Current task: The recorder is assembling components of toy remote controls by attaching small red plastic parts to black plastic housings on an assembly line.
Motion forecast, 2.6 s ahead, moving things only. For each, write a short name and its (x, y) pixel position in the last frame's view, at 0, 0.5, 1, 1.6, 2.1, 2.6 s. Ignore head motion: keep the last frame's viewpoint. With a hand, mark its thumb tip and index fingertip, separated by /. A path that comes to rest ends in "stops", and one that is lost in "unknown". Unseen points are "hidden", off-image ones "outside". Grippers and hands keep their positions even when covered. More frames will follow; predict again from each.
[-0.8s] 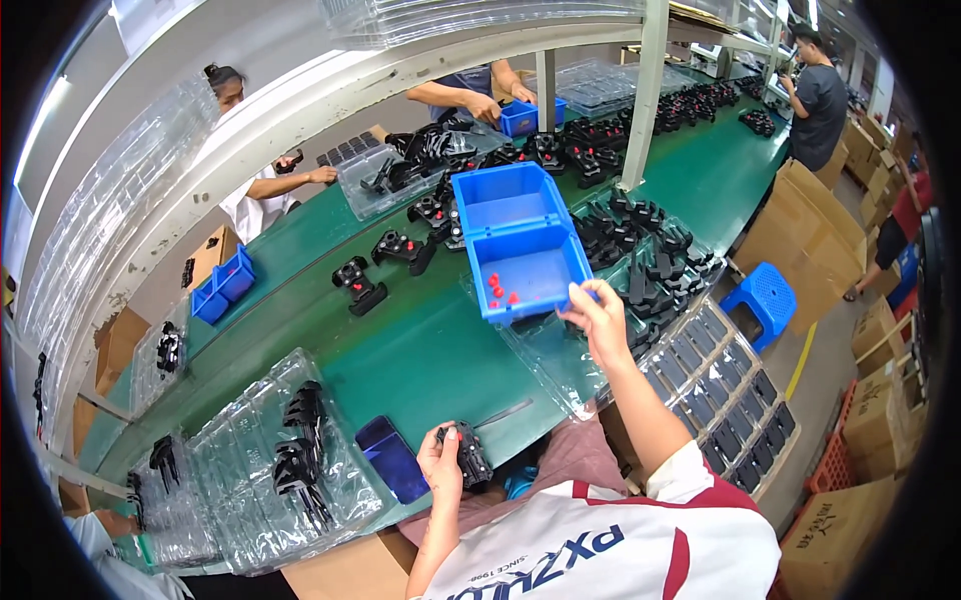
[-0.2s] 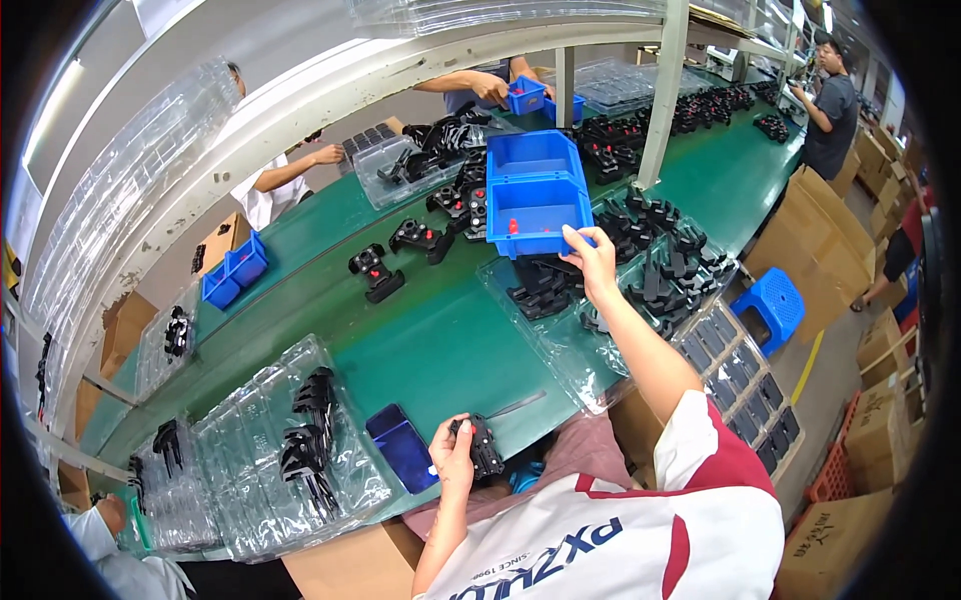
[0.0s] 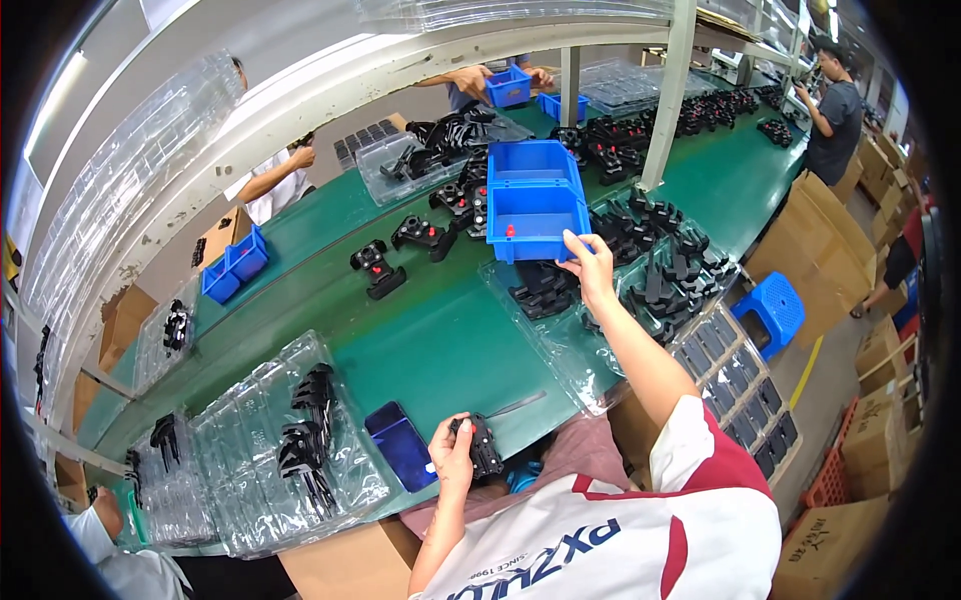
blue two-compartment plastic bin: (536, 198) (521, 185) (521, 186) (521, 188) (520, 190) (510, 211)
right hand: (570, 236)/(572, 241) (551, 211)/(554, 218) unknown

